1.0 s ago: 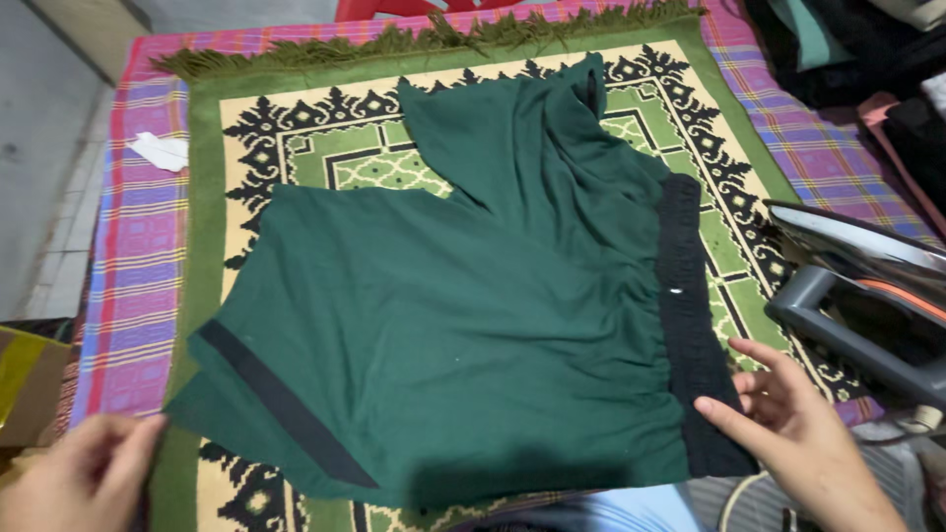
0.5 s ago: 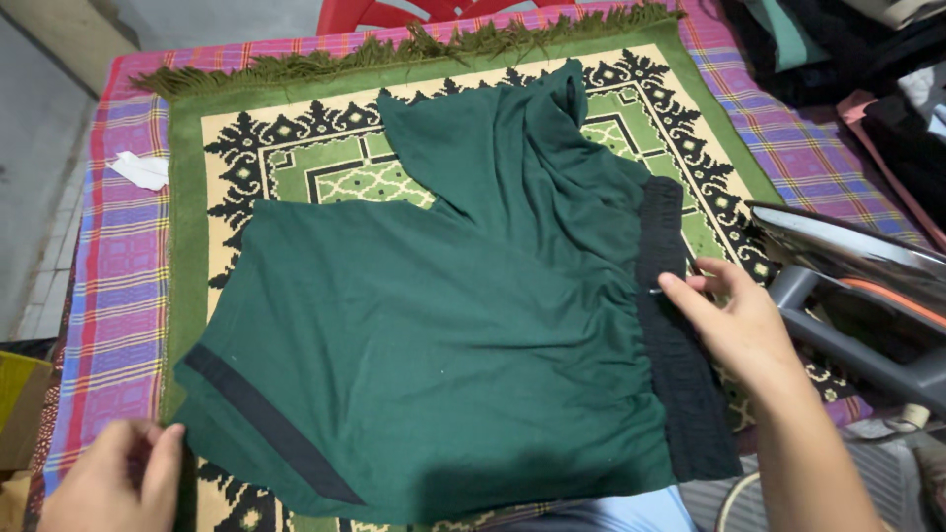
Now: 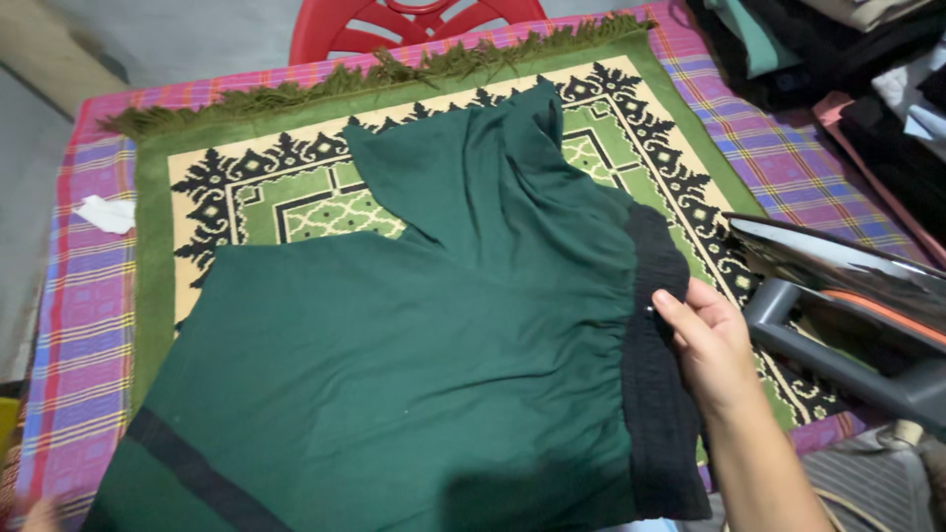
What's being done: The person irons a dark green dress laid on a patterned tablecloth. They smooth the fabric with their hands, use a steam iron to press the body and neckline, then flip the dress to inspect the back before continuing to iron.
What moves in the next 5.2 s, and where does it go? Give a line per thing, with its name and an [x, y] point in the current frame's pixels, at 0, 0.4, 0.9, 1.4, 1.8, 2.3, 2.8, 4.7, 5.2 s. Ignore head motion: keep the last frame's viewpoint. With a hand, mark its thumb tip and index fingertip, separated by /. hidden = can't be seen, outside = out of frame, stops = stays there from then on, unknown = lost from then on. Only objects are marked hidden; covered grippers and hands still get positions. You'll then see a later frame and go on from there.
left hand: [98, 464]/[79, 459] [578, 315]/[578, 304] [614, 305]/[613, 294] [602, 279]/[601, 272] [619, 291]/[613, 280] [602, 287]/[600, 279] [588, 316]/[585, 313] unknown
right hand: [657, 295]/[644, 276] [653, 319]/[646, 272] [654, 316]/[652, 270] [654, 316]/[651, 268] [652, 317]/[650, 270] [651, 321]/[649, 271] [666, 312]/[631, 279] [596, 455]/[618, 371] [605, 481]/[616, 393]

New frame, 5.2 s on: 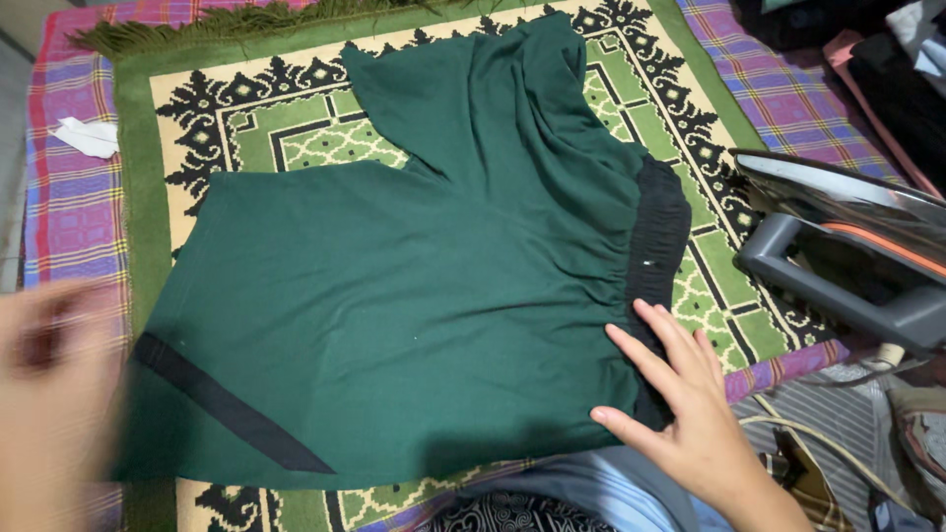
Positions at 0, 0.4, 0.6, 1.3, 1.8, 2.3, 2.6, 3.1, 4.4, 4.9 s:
left hand: [190, 312]/[188, 299] [582, 361]/[584, 346] [578, 370]/[579, 350] [571, 358]/[570, 357] [578, 377]/[576, 375] [101, 313]/[111, 308] outside outside [237, 307]/[238, 300] unknown
right hand: [600, 417]/[614, 334] [592, 419]/[620, 331] [594, 418]/[612, 342] [598, 414]/[612, 344] [597, 413]/[611, 344] [639, 371]/[662, 316] [665, 210]/[654, 224] [691, 203]/[690, 197] [662, 250]/[652, 223] [669, 287]/[676, 200]

